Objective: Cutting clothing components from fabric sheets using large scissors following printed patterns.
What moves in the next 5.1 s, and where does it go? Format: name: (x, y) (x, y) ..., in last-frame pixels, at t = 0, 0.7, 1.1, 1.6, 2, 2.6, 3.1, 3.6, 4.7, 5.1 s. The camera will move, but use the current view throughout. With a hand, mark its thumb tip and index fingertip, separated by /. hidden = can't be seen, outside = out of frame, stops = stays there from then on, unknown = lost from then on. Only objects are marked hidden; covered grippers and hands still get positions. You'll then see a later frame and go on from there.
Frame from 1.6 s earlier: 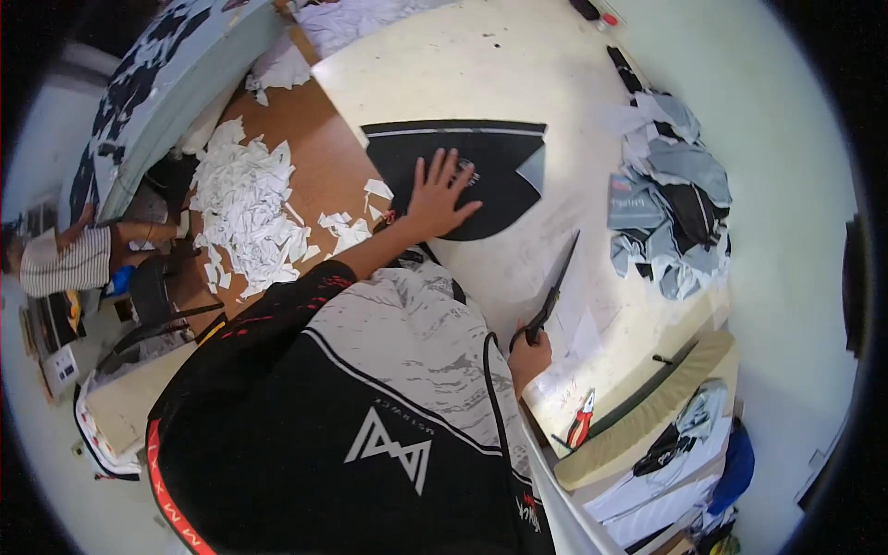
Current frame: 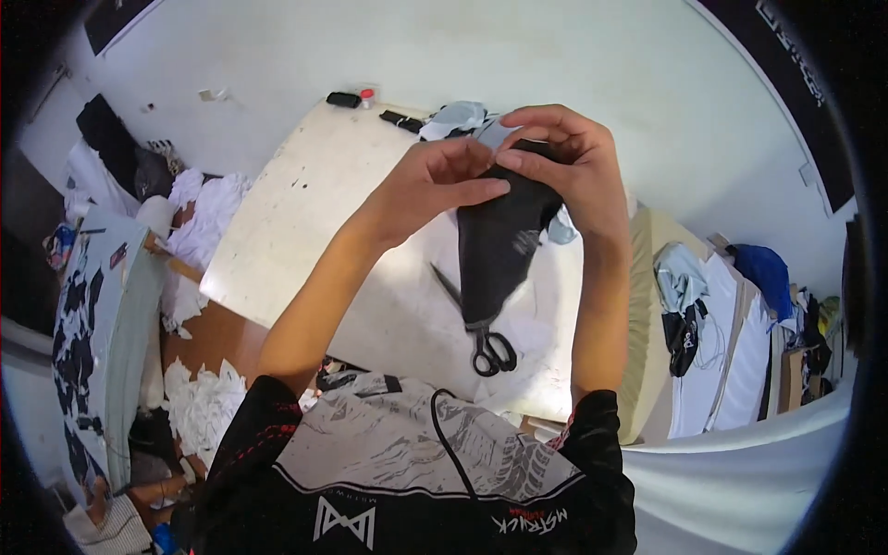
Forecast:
black sleeve panel with tiger logo: (499, 236) (492, 194) (497, 184) (505, 193) (501, 194) (495, 174) (499, 186) (488, 228) (340, 284) (341, 282)
left hand: (494, 182)/(497, 165) (441, 91)/(446, 44) (433, 83)/(438, 30) (455, 111)/(424, 124) (455, 101)/(417, 121) (435, 37)/(440, 70) (429, 43)/(380, 80) (434, 221)/(397, 202) (348, 317)/(327, 298) (350, 316)/(327, 295)
right hand: (504, 159)/(498, 121) (584, 124)/(588, 137) (588, 116)/(588, 132) (605, 122)/(605, 116) (627, 120)/(616, 112) (645, 112)/(618, 104) (683, 122)/(677, 132) (578, 186)/(594, 170) (364, 301)/(372, 270) (369, 296)/(376, 261)

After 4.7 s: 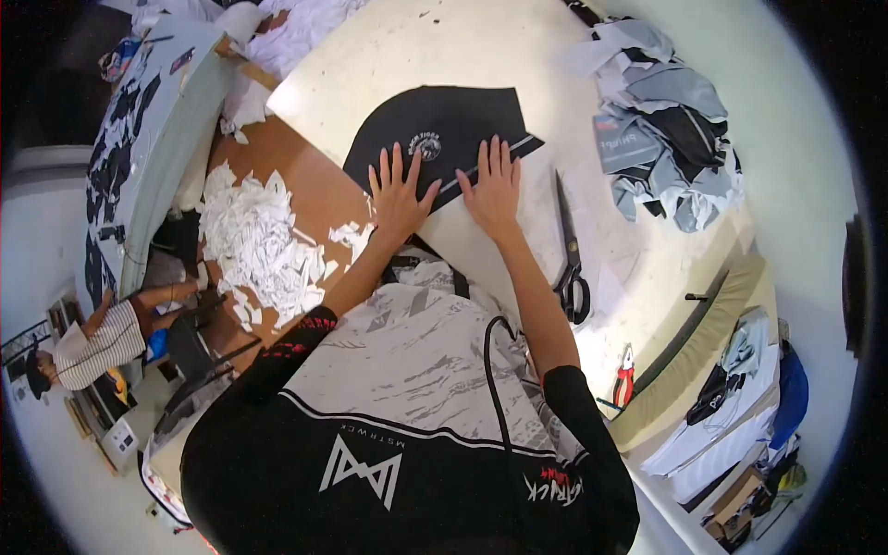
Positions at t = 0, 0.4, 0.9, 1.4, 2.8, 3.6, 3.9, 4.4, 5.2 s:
black sleeve panel with tiger logo: (441, 142) (443, 140) (439, 143) (469, 206) (435, 214) (437, 209) (281, 157) (395, 16) hidden
black Philippines flag sleeve panel: (620, 142) (620, 142) (620, 142) (620, 142) (620, 142) (620, 142) (620, 142) (620, 142) (655, 129)
left hand: (435, 182)/(419, 152) (438, 182)/(420, 149) (443, 187)/(403, 144) (456, 205)/(469, 188) (429, 181)/(439, 202) (427, 192)/(432, 202) (276, 142)/(289, 146) (366, 45)/(342, 41) (437, 122)/(425, 94)
right hand: (461, 172)/(485, 142) (469, 169)/(494, 134) (469, 184)/(490, 148) (461, 215)/(474, 194) (495, 213)/(493, 209) (500, 207)/(497, 206) (502, 213)/(499, 211) (491, 211)/(489, 209) (676, 102)/(673, 111)

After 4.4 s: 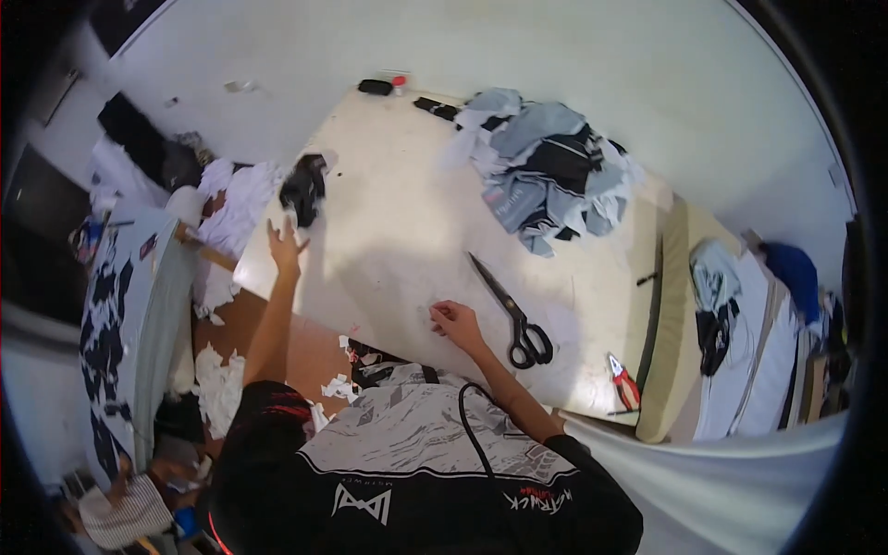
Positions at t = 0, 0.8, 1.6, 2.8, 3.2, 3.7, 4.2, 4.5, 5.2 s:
large black scissors: (513, 314) (513, 314) (513, 314) (518, 313) (533, 330) (575, 339) (558, 342) (540, 342) (528, 371)
black Philippines flag sleeve panel: (511, 201) (514, 175) (415, 277) (374, 271) (375, 275) (379, 273) (375, 269) (379, 269) (379, 289)
left hand: (291, 218)/(273, 220) (366, 261)/(348, 242) (310, 276)/(323, 274) (366, 281)/(357, 259) (470, 306)/(468, 279) (552, 366)/(566, 335) (438, 255)/(426, 239) (475, 264)/(476, 240) (437, 283)/(431, 261)
right hand: (432, 310)/(431, 309) (515, 145)/(519, 153) (476, 241)/(484, 242) (527, 355)/(534, 338) (526, 364)/(536, 361) (555, 378)/(561, 378) (544, 380)/(547, 380) (529, 382)/(533, 384) (530, 395)/(532, 409)

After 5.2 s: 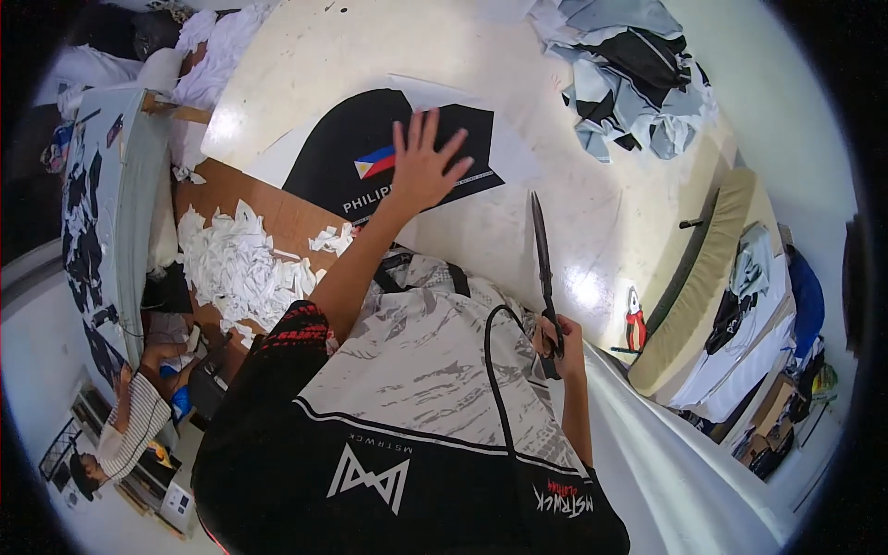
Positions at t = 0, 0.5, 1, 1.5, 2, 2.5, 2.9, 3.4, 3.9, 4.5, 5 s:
large black scissors: (545, 284) (537, 285) (541, 293) (531, 261) (536, 266) (536, 264) (536, 268) (538, 266) (536, 268) (535, 267) (532, 253)
black Philippines flag sleeve panel: (388, 155) (397, 152) (408, 164) (403, 164) (400, 164) (401, 167) (401, 168) (401, 169) (401, 170) (399, 170) (405, 178)
left hand: (467, 161)/(465, 130) (487, 180)/(493, 147) (397, 161)/(377, 122) (393, 159)/(380, 116) stops
right hand: (543, 319)/(540, 334) (533, 324)/(536, 337) (549, 326)/(549, 337) (539, 303)/(542, 301) (543, 298)/(542, 300) (545, 300)/(545, 305) (548, 305)/(553, 314) (545, 303)/(555, 314) (541, 308)/(554, 317) (537, 305)/(549, 317) (537, 273)/(548, 297)

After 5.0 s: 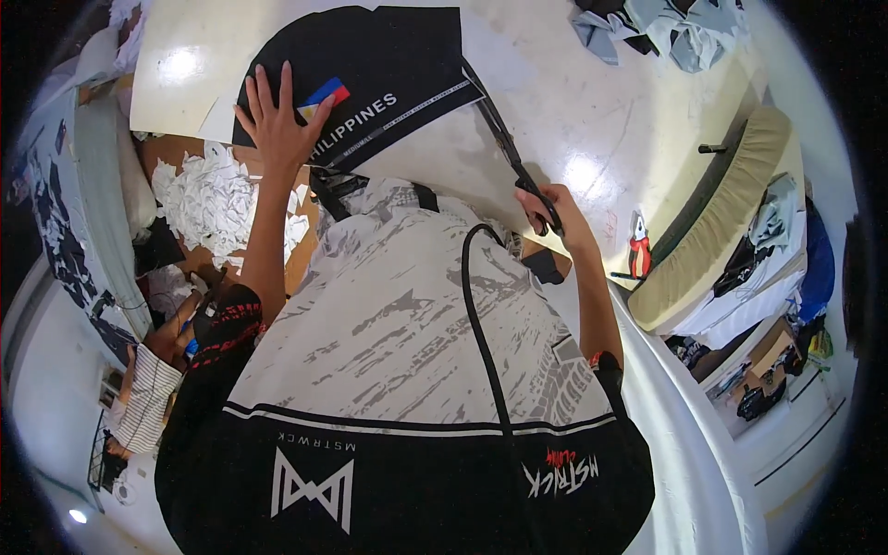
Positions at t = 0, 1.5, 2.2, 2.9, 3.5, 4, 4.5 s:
large black scissors: (513, 160) (491, 131) (485, 105) (540, 150) (530, 192) (517, 192) (491, 170)
black Philippines flag sleeve panel: (354, 86) (363, 93) (367, 90) (348, 63) (346, 10) (336, 36) (339, 41)
left hand: (334, 101)/(291, 64) (358, 124)/(292, 96) (364, 119)/(297, 90) (347, 74)/(304, 22) (493, 50)/(487, 9) (388, 99)/(352, 58) (370, 106)/(349, 76)
right hand: (519, 186)/(534, 213) (484, 165)/(502, 193) (487, 139)/(498, 170) (540, 178)/(534, 208) (527, 220)/(526, 251) (517, 225)/(528, 249) (495, 206)/(504, 229)

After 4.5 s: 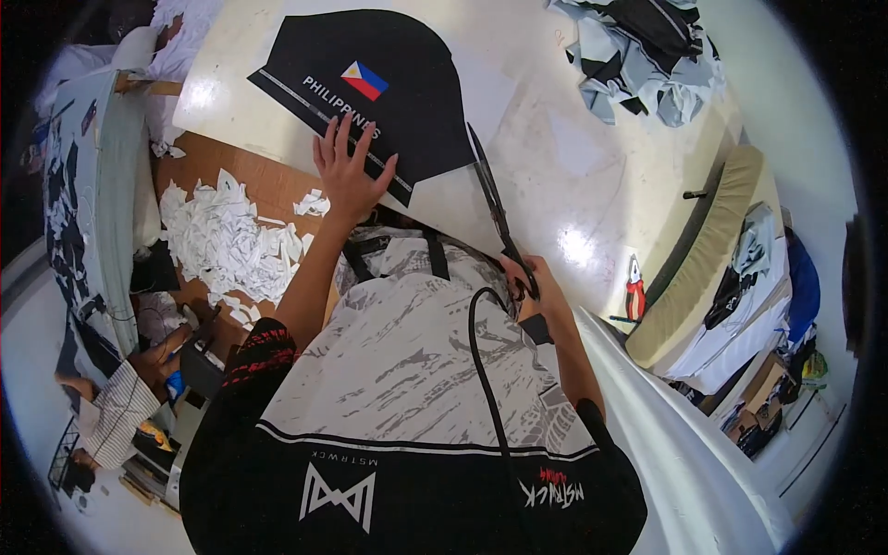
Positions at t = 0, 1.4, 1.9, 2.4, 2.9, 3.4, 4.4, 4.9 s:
large black scissors: (499, 222) (475, 199) (469, 180) (475, 159) (483, 143) (487, 120) (485, 75) (480, 58)
left hand: (392, 156)/(375, 125) (390, 156)/(374, 124) (390, 158)/(373, 127) (391, 160)/(374, 128) (390, 164)/(373, 131) (387, 165)/(370, 133) (383, 173)/(365, 136) (382, 174)/(364, 139)
right hand: (502, 256)/(510, 278) (474, 235)/(478, 262) (465, 211)/(468, 239) (471, 187)/(479, 218) (480, 176)/(495, 204) (494, 154)/(513, 180) (505, 106)/(533, 120) (503, 85)/(534, 96)

